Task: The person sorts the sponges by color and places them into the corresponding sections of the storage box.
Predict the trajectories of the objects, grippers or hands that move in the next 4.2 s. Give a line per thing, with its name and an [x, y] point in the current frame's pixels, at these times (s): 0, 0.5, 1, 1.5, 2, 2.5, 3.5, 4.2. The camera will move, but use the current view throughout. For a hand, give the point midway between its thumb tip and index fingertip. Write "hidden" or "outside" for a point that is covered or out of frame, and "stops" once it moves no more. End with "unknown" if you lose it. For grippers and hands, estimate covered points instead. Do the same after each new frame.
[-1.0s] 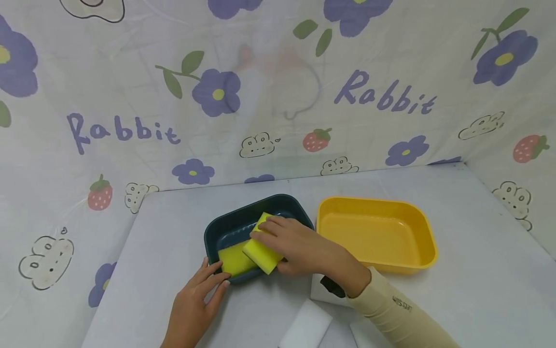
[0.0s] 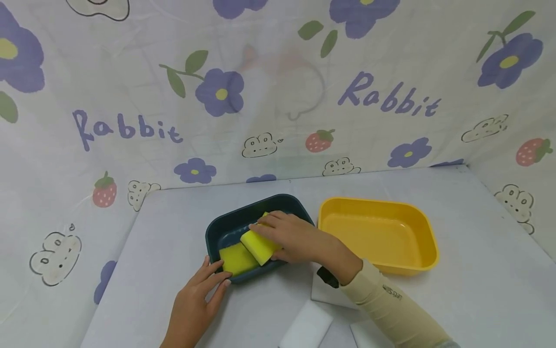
right hand: [266, 236] [266, 236] [267, 236] [268, 237] [270, 237] [278, 239] [304, 252] [352, 254]

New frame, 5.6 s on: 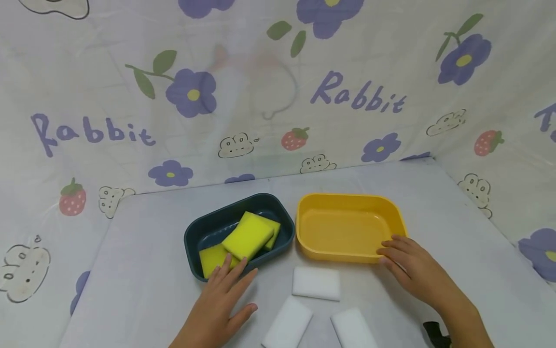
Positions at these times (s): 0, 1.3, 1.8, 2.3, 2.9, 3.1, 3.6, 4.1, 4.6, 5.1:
white sponge: [353, 330] [353, 330] [353, 330] hidden hidden hidden hidden [365, 337] [357, 321] [361, 303]
left hand: [265, 279] [336, 332] [352, 333] [365, 335] [369, 339] [369, 339] [373, 343] [363, 327] [356, 306] [360, 294]

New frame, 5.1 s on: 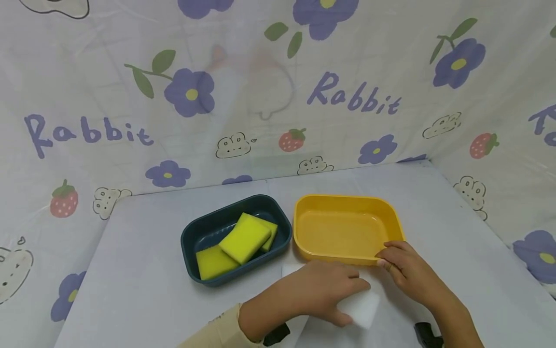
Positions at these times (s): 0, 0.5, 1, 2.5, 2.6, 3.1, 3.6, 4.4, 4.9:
white sponge: [357, 304] [348, 270] [339, 247] [328, 242] [328, 243] [329, 243] [330, 244] [325, 243] [325, 243]
left hand: [355, 294] [350, 263] [342, 240] [331, 237] [331, 237] [330, 238] [332, 238] [333, 229] [323, 234]

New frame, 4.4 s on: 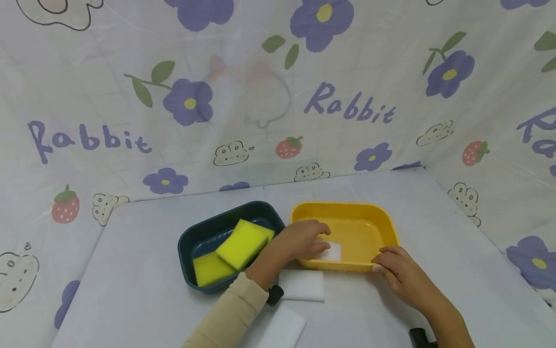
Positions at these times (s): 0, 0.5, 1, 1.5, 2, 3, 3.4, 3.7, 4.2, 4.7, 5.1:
white sponge: [282, 329] [282, 329] [282, 329] [282, 329] [282, 329] [292, 328] [293, 325] [295, 320] [299, 316] [301, 317] [304, 314]
left hand: [329, 235] [319, 240] [315, 253] [300, 289] [296, 314] [293, 324] [297, 315] [301, 307] [305, 306] [306, 310] [310, 304]

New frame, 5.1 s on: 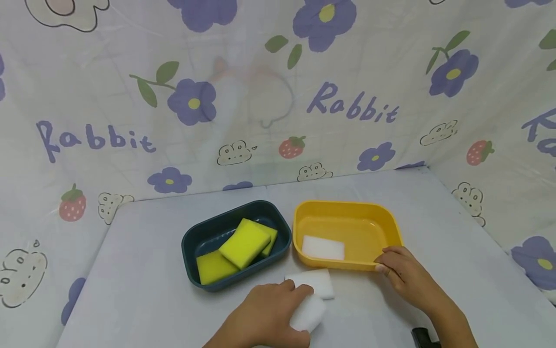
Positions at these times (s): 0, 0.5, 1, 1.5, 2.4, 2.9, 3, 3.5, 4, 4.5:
white sponge: [307, 312] [319, 277] [330, 262] [341, 244] [353, 241] [363, 240] [365, 240] [375, 243] [371, 244] [366, 250]
left hand: [312, 303] [323, 268] [332, 253] [341, 233] [347, 234] [355, 235] [357, 236] [365, 238] [365, 240] [360, 248]

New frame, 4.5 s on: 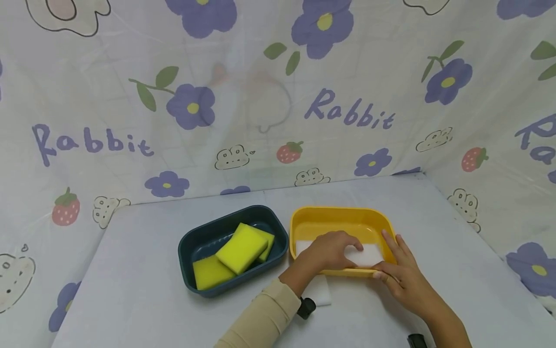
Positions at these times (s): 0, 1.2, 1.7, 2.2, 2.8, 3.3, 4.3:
white sponge: [318, 292] [318, 292] [318, 292] [316, 290] [316, 294] [321, 294] [325, 244]
left hand: [357, 252] [361, 284] [323, 291] [316, 287] [315, 291] [324, 290] [325, 241]

